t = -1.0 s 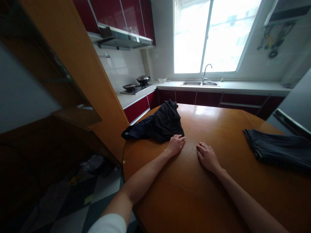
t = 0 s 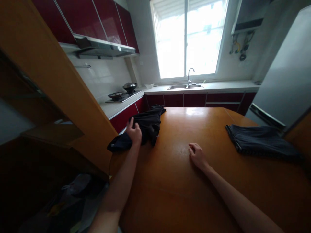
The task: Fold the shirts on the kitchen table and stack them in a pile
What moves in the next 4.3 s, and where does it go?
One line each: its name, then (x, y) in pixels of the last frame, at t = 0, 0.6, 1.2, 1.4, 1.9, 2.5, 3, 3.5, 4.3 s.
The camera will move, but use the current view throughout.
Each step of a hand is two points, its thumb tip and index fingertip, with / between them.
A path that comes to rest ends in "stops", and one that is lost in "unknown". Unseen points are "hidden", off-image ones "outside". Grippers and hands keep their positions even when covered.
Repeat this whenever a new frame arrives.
black polo shirt: (147, 124) (139, 130) (149, 132) (158, 139) (167, 146) (200, 166) (200, 176) (193, 167) (194, 164)
left hand: (136, 124)/(133, 119) (151, 141)/(151, 135) (155, 138)/(157, 133) (173, 150)/(176, 147) (158, 141)/(161, 140) (176, 153)/(179, 150) (175, 142)/(173, 146) (187, 127)/(185, 126) (175, 118)/(173, 117)
right hand: (191, 149)/(188, 145) (188, 152)/(186, 149) (186, 150)/(183, 147) (186, 151)/(182, 142) (193, 149)/(187, 145) (259, 195)/(254, 192) (230, 156)/(226, 157) (199, 126)/(198, 126) (212, 115)/(212, 116)

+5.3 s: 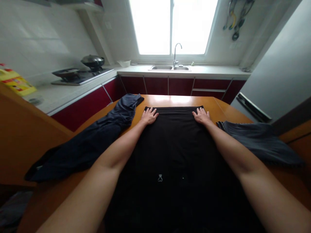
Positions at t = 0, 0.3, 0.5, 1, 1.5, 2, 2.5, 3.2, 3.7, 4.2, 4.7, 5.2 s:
black polo shirt: (178, 168) (178, 168) (177, 168) (178, 170) (178, 172) (182, 179) (184, 180) (185, 188) (180, 191) (178, 186) (177, 183) (177, 182)
left hand: (158, 114)/(156, 110) (168, 117)/(167, 112) (161, 116)/(160, 112) (156, 150)/(160, 139) (131, 191)/(138, 175) (125, 218)/(136, 200) outside (144, 204)/(146, 180) (122, 213)/(122, 187) (162, 158)/(158, 145) (172, 148)/(169, 137) (173, 137)/(172, 128)
right hand: (193, 112)/(198, 109) (181, 115)/(184, 110) (186, 117)/(188, 112) (197, 149)/(193, 137) (242, 177)/(237, 169) (275, 195)/(271, 187) outside (228, 215)/(220, 190) outside/(226, 203) (196, 159)/(202, 147) (177, 150)/(179, 138) (182, 136)/(182, 127)

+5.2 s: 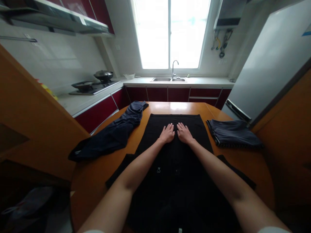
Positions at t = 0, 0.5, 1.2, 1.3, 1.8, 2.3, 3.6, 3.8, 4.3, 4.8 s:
left hand: (173, 131)/(172, 125) (165, 121)/(164, 116) (163, 117)/(160, 114) (169, 122)/(168, 117) (161, 131)/(159, 125) (172, 157)/(172, 147) (159, 157)/(160, 148) (133, 156)/(132, 150) (116, 181)/(112, 185) (149, 162)/(149, 161)
right hand: (179, 130)/(180, 125) (186, 122)/(189, 117) (189, 117)/(193, 113) (184, 120)/(186, 114) (190, 131)/(192, 126) (174, 152)/(174, 144) stops

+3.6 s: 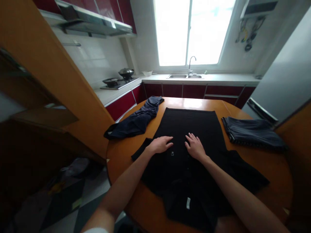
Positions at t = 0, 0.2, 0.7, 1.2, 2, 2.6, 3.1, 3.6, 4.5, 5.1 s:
left hand: (173, 143)/(174, 136) (152, 139)/(150, 134) (138, 156)/(135, 159) (165, 143)/(165, 143) (160, 137)/(158, 139) (155, 132)/(156, 133) (161, 139)/(159, 139) (161, 138)/(158, 139) (168, 146)/(168, 138) (150, 136)/(151, 130)
right hand: (186, 142)/(186, 135) (186, 142)/(187, 136) (187, 143)/(187, 136) (187, 143)/(187, 136) (176, 160)/(171, 157) (177, 155)/(171, 157) (178, 154)/(173, 152) (179, 150)/(173, 149) (177, 153)/(171, 149) (176, 156)/(170, 149)

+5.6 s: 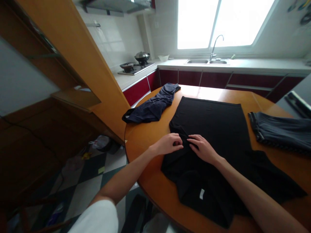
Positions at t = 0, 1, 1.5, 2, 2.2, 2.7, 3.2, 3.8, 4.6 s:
left hand: (182, 147)/(181, 146) (170, 148)/(176, 141) (175, 149)/(180, 137) (177, 134)/(175, 125) (174, 126)/(173, 123) (176, 124)/(176, 120) (184, 137)/(186, 128) (170, 123)/(172, 122) (174, 129)/(174, 127)
right hand: (191, 144)/(186, 140) (190, 148)/(184, 142) (190, 148)/(183, 139) (190, 148)/(183, 141) (190, 147)/(183, 141) (189, 147)/(183, 141) (189, 147)/(183, 140) (189, 147)/(184, 141) (185, 133)/(181, 126)

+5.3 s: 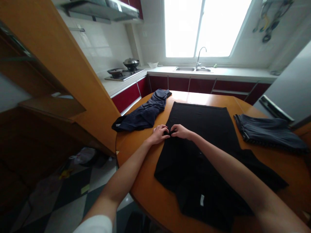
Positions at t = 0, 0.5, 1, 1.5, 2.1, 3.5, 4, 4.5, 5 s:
left hand: (169, 136)/(168, 133) (168, 133)/(173, 130) (167, 132)/(168, 130) (175, 139)/(172, 130) (170, 173)/(177, 158) (172, 145)/(174, 140) (176, 144)/(175, 134) (176, 144)/(174, 133) (175, 144)/(172, 133)
right hand: (171, 135)/(171, 132) (173, 134)/(173, 129) (176, 135)/(174, 130) (177, 135)/(174, 131) (177, 134)/(174, 131) (180, 133)/(175, 132) (181, 133)/(176, 132) (181, 133)/(176, 132) (175, 136)/(173, 131)

